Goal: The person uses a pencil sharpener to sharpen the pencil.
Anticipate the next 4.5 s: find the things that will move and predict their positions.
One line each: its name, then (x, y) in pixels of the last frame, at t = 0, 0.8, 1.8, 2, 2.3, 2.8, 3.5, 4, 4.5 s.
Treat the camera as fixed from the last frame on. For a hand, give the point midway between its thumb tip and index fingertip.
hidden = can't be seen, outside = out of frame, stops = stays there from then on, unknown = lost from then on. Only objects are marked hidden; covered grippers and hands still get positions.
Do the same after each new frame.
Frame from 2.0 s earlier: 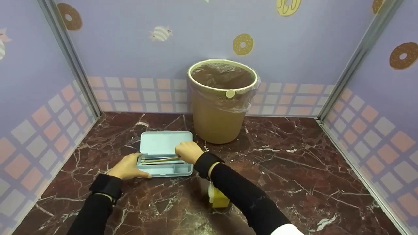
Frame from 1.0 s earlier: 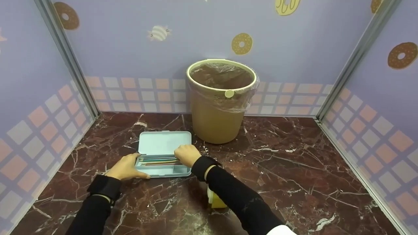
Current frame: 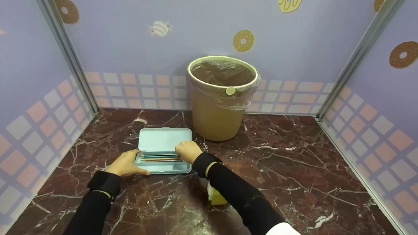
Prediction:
yellow crank pencil sharpener: (217, 195) (217, 195) (220, 192) (220, 192) (220, 192) (222, 189) (228, 170) (229, 163) (228, 162)
left hand: (144, 160) (144, 160) (144, 160) (144, 160) (144, 160) (145, 159) (202, 164) (219, 164) (220, 163)
right hand: (180, 154) (195, 154) (216, 186) (217, 187) (218, 188) (220, 186) (228, 166) (232, 157) (231, 157)

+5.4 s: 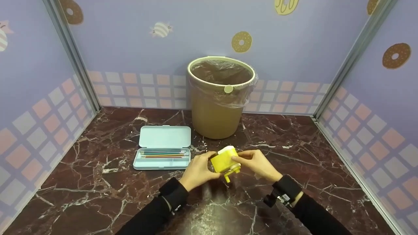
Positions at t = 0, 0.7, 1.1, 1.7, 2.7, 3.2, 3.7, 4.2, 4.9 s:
yellow crank pencil sharpener: (225, 161) (226, 174) (229, 180) (228, 180) (223, 180) stops
left hand: (217, 161) (220, 177) (221, 180) (218, 178) (221, 182) (217, 184) stops
right hand: (231, 155) (237, 162) (231, 170) (231, 171) (230, 178) (226, 178) (225, 178) (224, 184) (225, 185)

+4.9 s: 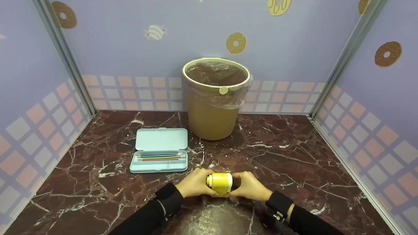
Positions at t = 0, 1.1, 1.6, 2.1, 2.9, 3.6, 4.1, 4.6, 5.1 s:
transparent yellow shavings drawer: hidden hidden hidden (230, 191) (237, 190) (246, 179) (256, 129) (252, 82) (236, 71)
right hand: (222, 186) (222, 186) (223, 186) (225, 186) (236, 187) (248, 177) (259, 129) (254, 82) (238, 71)

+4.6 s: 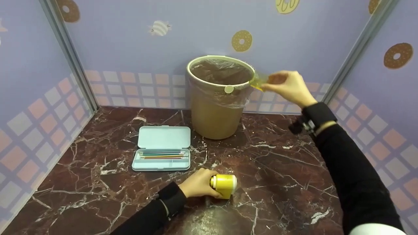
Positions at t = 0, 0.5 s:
transparent yellow shavings drawer: (259, 81) (242, 70)
right hand: (261, 82) (244, 70)

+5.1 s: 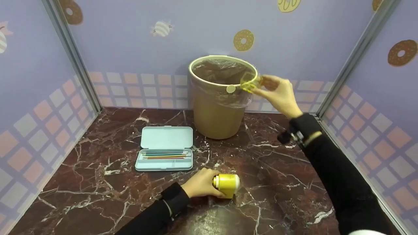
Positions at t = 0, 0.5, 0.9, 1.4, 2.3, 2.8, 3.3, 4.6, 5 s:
transparent yellow shavings drawer: (250, 82) (253, 131) (250, 165) (246, 190) (243, 190) (242, 190) (238, 191) hidden hidden
right hand: (253, 83) (255, 130) (253, 162) (248, 184) (244, 186) (241, 186) (234, 187) (228, 187) (235, 185)

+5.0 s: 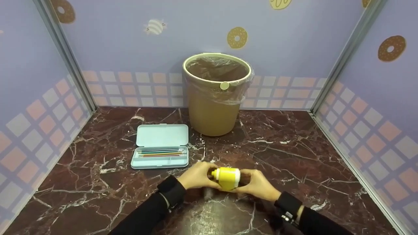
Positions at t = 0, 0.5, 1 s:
yellow crank pencil sharpener: (227, 178) (266, 165) (294, 158)
left hand: (218, 178) (204, 150) (190, 129)
right hand: (230, 181) (268, 169) (293, 163)

